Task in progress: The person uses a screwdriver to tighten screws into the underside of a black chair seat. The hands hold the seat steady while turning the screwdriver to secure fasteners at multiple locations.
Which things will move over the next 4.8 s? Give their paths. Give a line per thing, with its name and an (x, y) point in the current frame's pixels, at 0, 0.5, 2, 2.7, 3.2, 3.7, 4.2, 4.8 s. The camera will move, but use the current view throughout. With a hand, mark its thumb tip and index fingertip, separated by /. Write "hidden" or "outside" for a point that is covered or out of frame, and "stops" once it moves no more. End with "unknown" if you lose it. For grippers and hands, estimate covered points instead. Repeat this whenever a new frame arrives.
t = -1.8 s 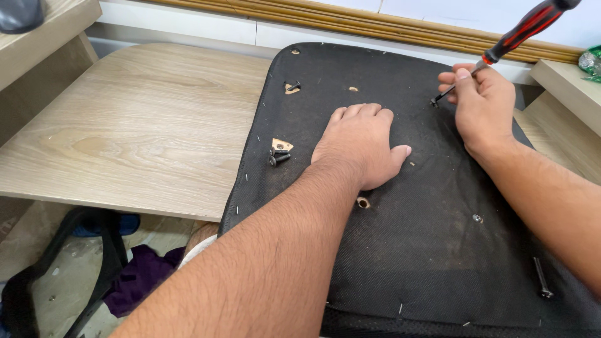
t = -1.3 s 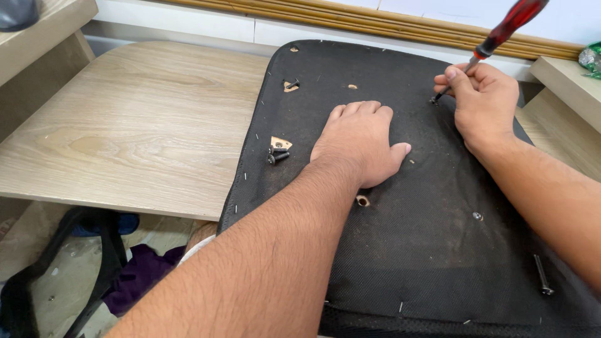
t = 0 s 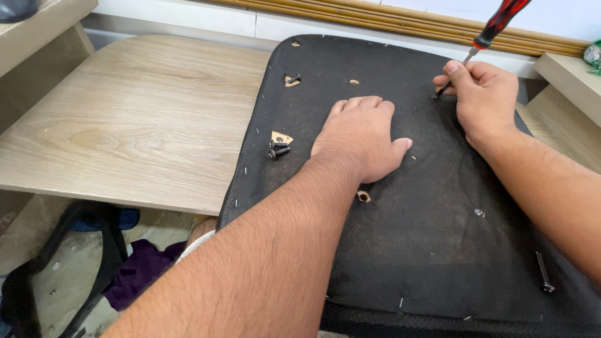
red and black screwdriver: (483, 41) (494, 46) (495, 45) (494, 48) (493, 48) (487, 49) (489, 43) (486, 44)
right hand: (452, 65)/(445, 72) (464, 61)/(452, 65) (457, 64)/(451, 72) (453, 69)/(450, 76) (462, 62)/(453, 59) (449, 69)/(445, 71) (455, 66)/(453, 58) (455, 66)/(449, 65)

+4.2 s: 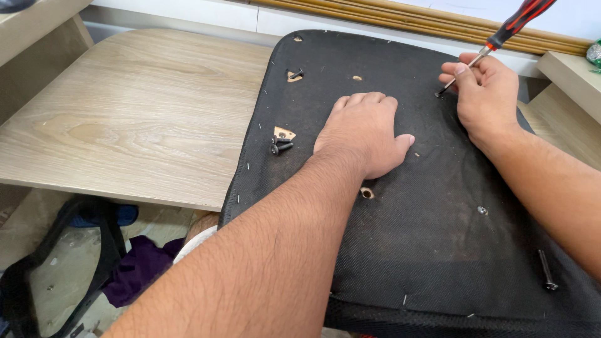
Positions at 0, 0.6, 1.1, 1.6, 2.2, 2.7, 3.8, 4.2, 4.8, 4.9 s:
red and black screwdriver: (495, 41) (491, 42) (486, 42) (487, 42) (484, 39) (485, 39) (497, 43) (498, 42) (501, 45) (506, 48)
right hand: (460, 64)/(458, 56) (460, 64)/(453, 63) (458, 65)/(450, 62) (456, 63)/(451, 67) (459, 64)/(452, 65) (459, 60)/(451, 62) (472, 57)/(460, 60) (465, 53)/(464, 67) (472, 56)/(460, 68) (473, 58)/(460, 63)

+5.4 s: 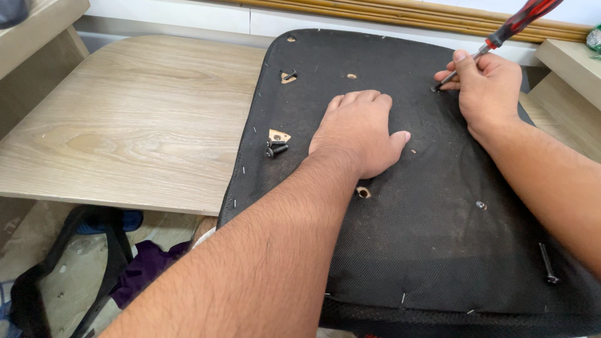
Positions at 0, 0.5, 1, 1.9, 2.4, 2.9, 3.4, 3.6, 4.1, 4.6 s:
red and black screwdriver: (495, 40) (536, 51) (529, 69) (443, 112) (441, 111) (434, 112) (440, 116) stops
short black screw: hidden hidden hidden hidden hidden hidden hidden hidden (477, 70) (514, 111)
left hand: (403, 134)/(381, 100) (391, 132)/(375, 111) (353, 123)/(350, 110) (359, 130)/(359, 105) (360, 127)/(358, 101) (357, 118)/(365, 96) (398, 112)/(401, 105) (399, 113)/(407, 107) (401, 129)/(400, 94) (394, 131)/(379, 102)
right hand: (460, 52)/(450, 67) (488, 55)/(472, 66) (478, 81)/(465, 96) (435, 119)/(440, 123) (430, 125)/(432, 112) (432, 122)/(433, 110) (405, 135)/(403, 105) (399, 133)/(398, 121) (459, 84)/(460, 79) (522, 100)/(527, 94)

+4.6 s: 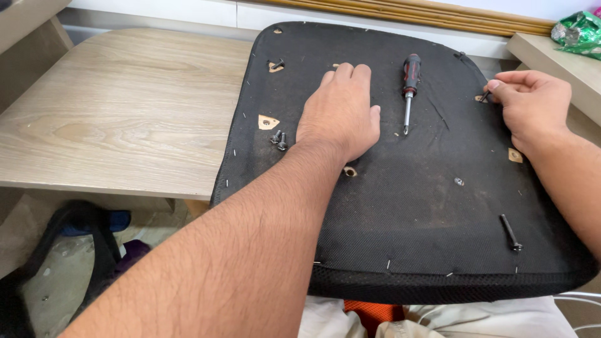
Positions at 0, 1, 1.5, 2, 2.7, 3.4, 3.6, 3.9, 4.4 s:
short black screw: (486, 94) (490, 82) (495, 86) stops
left hand: (375, 111)/(360, 84) (373, 111)/(358, 97) stops
right hand: (494, 84)/(498, 78) (480, 90)/(494, 84) (478, 89)/(484, 90) (473, 91)/(486, 102) stops

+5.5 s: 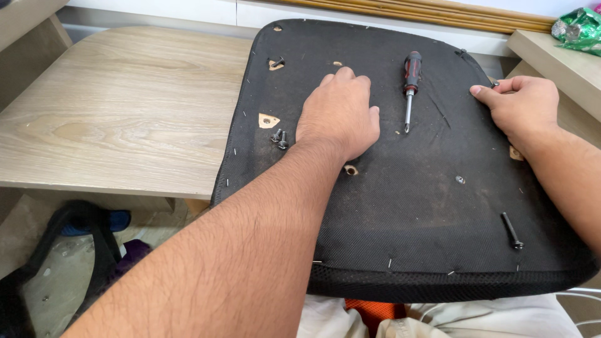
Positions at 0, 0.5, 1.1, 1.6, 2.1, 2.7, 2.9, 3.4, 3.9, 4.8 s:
red and black screwdriver: (411, 87) (411, 87) (411, 87) (421, 99) (408, 99) (395, 83) (380, 75) (373, 75) (425, 119) (383, 195)
left hand: (373, 110)/(360, 97) (375, 109)/(360, 97) (423, 149)/(418, 104) (395, 127)/(375, 121) (364, 116)/(366, 106) (374, 92)/(356, 93) (368, 92)/(355, 86) (360, 88)/(346, 100) (358, 104)/(362, 98) (366, 118)/(369, 102)
right hand: (476, 90)/(491, 101) (477, 90)/(484, 94) (480, 91)/(491, 102) (480, 92)/(490, 102) (480, 89)/(486, 92) (481, 88)/(488, 99) (478, 89)/(491, 94) (479, 90)/(492, 100) (479, 90)/(492, 101) (486, 92)/(498, 83)

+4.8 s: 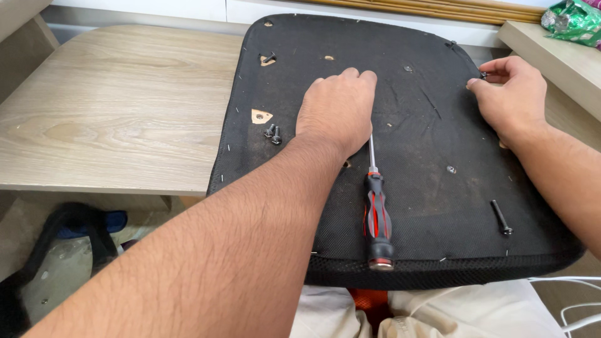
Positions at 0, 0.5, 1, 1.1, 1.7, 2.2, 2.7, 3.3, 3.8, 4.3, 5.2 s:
red and black screwdriver: (376, 188) (367, 187) (372, 187) (371, 188) (433, 144) (406, 110) (416, 97) (524, 25) (553, 18) (548, 20) (523, 19)
short black screw: (483, 76) (481, 78) (478, 80) stops
left hand: (357, 111)/(359, 96) (396, 111)/(366, 103) (375, 118)/(363, 105) (370, 117)/(360, 104) (354, 111)/(347, 99) (356, 110)/(350, 99) (357, 111)/(351, 96) (356, 110)/(351, 100) stops
right hand: (474, 84)/(486, 74) (474, 76)/(474, 77) (368, 155)/(383, 155) (360, 160)/(386, 158) (386, 130)/(394, 118) (384, 108)/(401, 79) (397, 104)/(399, 80) outside outside outside (503, 42)/(498, 43)

